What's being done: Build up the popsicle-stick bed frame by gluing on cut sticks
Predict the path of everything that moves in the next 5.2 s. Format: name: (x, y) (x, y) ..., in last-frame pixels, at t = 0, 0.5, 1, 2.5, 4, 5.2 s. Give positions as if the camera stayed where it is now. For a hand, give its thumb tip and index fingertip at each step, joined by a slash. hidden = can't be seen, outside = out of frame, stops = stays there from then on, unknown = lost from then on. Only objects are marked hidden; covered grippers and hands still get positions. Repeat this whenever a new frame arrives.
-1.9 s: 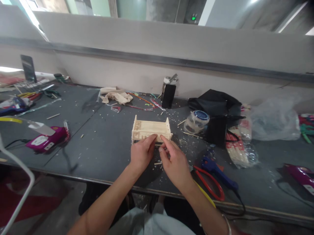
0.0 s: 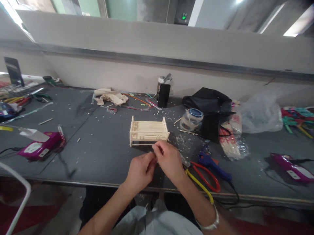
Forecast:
blue hot glue gun: (212, 165) (212, 165) (212, 165) (212, 165) (212, 165) (202, 171)
left hand: (154, 162)/(155, 167) (154, 196)/(163, 198) (166, 190)/(173, 203) (142, 137)/(143, 136) (139, 139)/(139, 136) (135, 137)/(140, 128)
right hand: (156, 146)/(155, 152) (146, 144)/(144, 150) (162, 190)/(155, 194) (145, 137)/(144, 136) (202, 179)/(197, 173) unknown

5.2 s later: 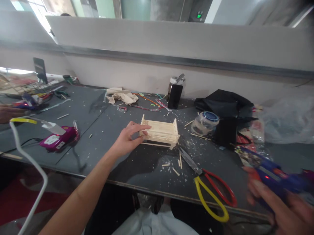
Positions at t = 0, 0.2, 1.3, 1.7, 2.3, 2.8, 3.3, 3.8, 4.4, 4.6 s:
blue hot glue gun: (218, 181) (216, 181) (230, 172) (227, 170) (235, 177) stops
short wooden stick piece: (165, 165) (165, 165) (165, 165) (165, 165) (165, 165) (164, 161) (171, 161) (171, 164) (170, 159) (162, 152)
left hand: (145, 136)/(151, 128) (143, 135)/(150, 127) (132, 139)/(135, 132) (157, 158)/(158, 164) (159, 161)/(164, 156) (159, 162)/(161, 167) (163, 159)/(162, 163) (172, 167)/(173, 168) (169, 161)/(170, 164) (161, 153)/(163, 161)

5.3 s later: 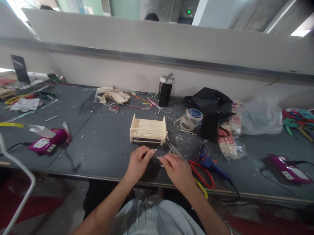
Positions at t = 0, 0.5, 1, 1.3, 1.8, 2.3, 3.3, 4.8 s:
short wooden stick piece: (155, 150) (157, 154) (167, 153) (158, 158) stops
left hand: (152, 150)/(151, 158) (156, 154)/(157, 159) (147, 152)/(151, 152) (146, 159)/(150, 159) (141, 161)/(140, 165) (145, 155)/(148, 145) (149, 156)/(145, 164) (146, 159)/(143, 165)
right hand: (162, 158)/(162, 163) (161, 155)/(157, 156) (169, 155)/(168, 155) (164, 158)/(159, 157) (174, 156)/(168, 156) (175, 155)/(171, 156) unknown

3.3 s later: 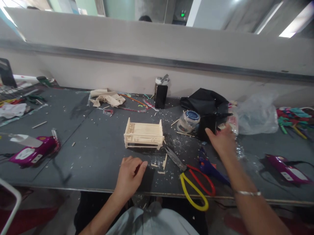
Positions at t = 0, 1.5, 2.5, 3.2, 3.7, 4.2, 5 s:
left hand: (146, 163)/(141, 172) (142, 167)/(139, 173) (152, 160)/(154, 162) (150, 148)/(151, 138) (153, 149)/(154, 141) (160, 149)/(158, 141) (162, 152)/(159, 140)

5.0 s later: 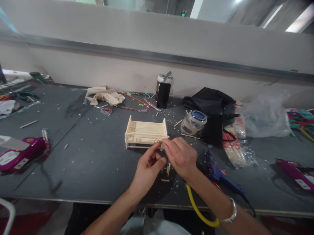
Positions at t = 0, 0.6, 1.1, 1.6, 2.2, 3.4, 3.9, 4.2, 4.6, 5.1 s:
longer thin wooden stick: (169, 169) (169, 169) (169, 169) (169, 172) (156, 160) (168, 147) stops
left hand: (167, 158)/(162, 143) (162, 161)/(163, 157) (154, 176)/(159, 175) (161, 177)/(164, 174) (157, 165)/(161, 170) (166, 148)/(165, 149) (163, 151)/(167, 146) (160, 148)/(163, 140) stops
right hand: (166, 145)/(163, 142) (179, 138)/(176, 135) (172, 165)/(167, 166) (174, 166)/(171, 166) (179, 161)/(175, 158) (175, 148)/(172, 148) (174, 146)/(171, 146) stops

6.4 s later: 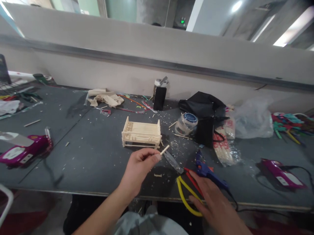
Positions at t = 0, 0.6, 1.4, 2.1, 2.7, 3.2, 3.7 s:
scissors with red and yellow handles: (182, 174) (206, 203) (190, 205) (183, 211) (182, 207) (182, 210) hidden
longer thin wooden stick: (164, 150) (168, 154) (178, 171) (176, 187) (175, 181) (175, 186) hidden
left hand: (161, 155)/(161, 157) (166, 161)/(165, 162) (175, 175)/(173, 180) (168, 190)/(168, 195) (167, 183)/(167, 189) (167, 195)/(169, 195) (152, 168)/(152, 172)
right hand: (193, 194)/(188, 174) (197, 209)/(186, 195) (181, 205)/(178, 200) (172, 213)/(171, 214) (169, 211)/(173, 213) (171, 213)/(173, 218) unknown

